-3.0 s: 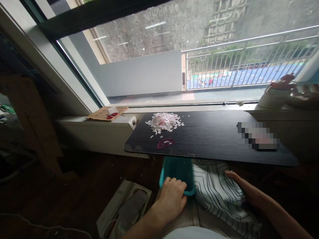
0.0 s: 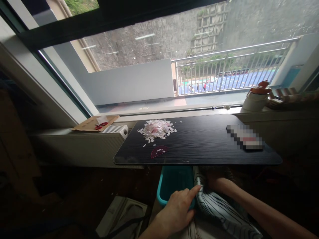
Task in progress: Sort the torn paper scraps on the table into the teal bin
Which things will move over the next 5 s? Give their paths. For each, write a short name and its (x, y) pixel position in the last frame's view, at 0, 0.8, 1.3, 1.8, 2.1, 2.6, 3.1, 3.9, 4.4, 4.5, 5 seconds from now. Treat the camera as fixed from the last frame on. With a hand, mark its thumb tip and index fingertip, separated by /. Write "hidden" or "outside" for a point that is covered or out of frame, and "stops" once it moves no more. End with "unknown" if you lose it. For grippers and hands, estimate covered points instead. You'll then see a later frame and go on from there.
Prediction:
teal plastic bin: (176, 185) (175, 189) (176, 188) (176, 186) (174, 185) (172, 191) (172, 188) (170, 183) (173, 186) (174, 184) (173, 195)
striped cloth bag: (221, 205) (219, 205) (218, 201) (221, 211) (217, 202) (220, 209) (215, 201) (207, 190) (204, 181) (207, 181) (218, 204)
left hand: (192, 214)/(198, 188) (187, 220)/(190, 201) (191, 214)/(189, 211) (189, 218)/(186, 216) (188, 214)/(192, 192) (199, 228)/(196, 227) (194, 221)/(195, 217) (188, 212)/(186, 208) (195, 205)/(193, 199) (194, 205)/(192, 203) (202, 222)/(198, 219)
right hand: (210, 184)/(208, 184) (211, 185)/(208, 190) (207, 194)/(201, 196) (204, 197)/(199, 196) (201, 195)/(196, 195) (205, 191)/(196, 184) (191, 163)/(185, 162) (189, 152)/(186, 146) (190, 154)/(186, 146) (190, 153)/(186, 145) (188, 151)/(185, 145)

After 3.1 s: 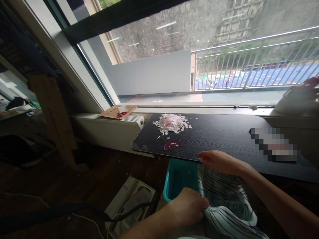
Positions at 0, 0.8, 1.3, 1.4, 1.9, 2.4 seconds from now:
teal plastic bin: (182, 179) (180, 175) (183, 178) (185, 176) (182, 186) (177, 189)
striped cloth bag: (225, 200) (219, 189) (216, 180) (219, 180) (228, 204) (220, 198)
left hand: (200, 213)/(202, 210) (196, 204)/(195, 200) (204, 199)/(202, 194) (203, 199)/(201, 197) (210, 216)/(206, 212) (200, 229)/(197, 222)
right hand: (205, 160)/(198, 158) (203, 149)/(200, 143) (203, 151)/(199, 143) (203, 150)/(200, 142) (201, 148)/(199, 141) (200, 147)/(198, 141)

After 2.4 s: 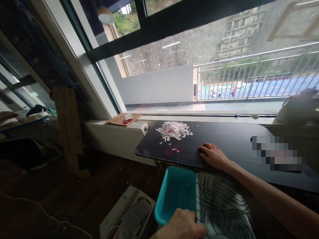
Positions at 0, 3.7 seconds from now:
pile of torn paper scraps: (174, 130) (179, 144)
right hand: (201, 153)/(199, 148) (166, 123)/(164, 125)

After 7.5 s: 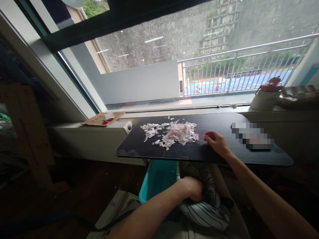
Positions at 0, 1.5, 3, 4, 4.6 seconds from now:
striped cloth bag: (206, 199) (208, 194) (204, 191) stops
pink plastic protractor: (204, 137) (202, 136) (201, 138) (203, 140) (205, 148)
left hand: (205, 197)/(202, 189) (185, 216)/(190, 205) (183, 214)/(186, 200) (183, 214)/(186, 203) (184, 214)/(187, 204)
right hand: (205, 135)/(205, 134) (206, 136)/(205, 133) (204, 139)/(203, 137) (207, 141)/(206, 140) (211, 150)/(210, 148)

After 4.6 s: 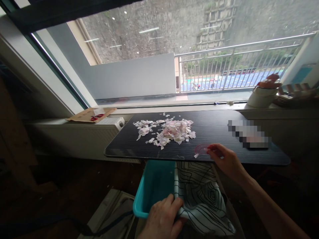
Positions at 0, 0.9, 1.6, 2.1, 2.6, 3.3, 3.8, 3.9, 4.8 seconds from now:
pink plastic protractor: (202, 149) (199, 148) (188, 139) (196, 144) (193, 147) (197, 151) (199, 153) (201, 156) (188, 140)
left hand: (178, 221)/(182, 210) (180, 221)/(182, 210) (180, 223)/(182, 210) (179, 222)/(182, 211) (175, 221)/(181, 211) (185, 224)/(195, 216) (187, 225)/(193, 218) (188, 225)/(193, 218) (187, 228)/(193, 219)
right hand: (208, 151)/(208, 150) (204, 150)/(203, 148) (192, 143)/(190, 141) (201, 145)/(200, 144) (201, 148)/(198, 146) (204, 153)/(202, 151) (207, 155)/(205, 153) (207, 157)/(206, 155) (193, 143)/(191, 141)

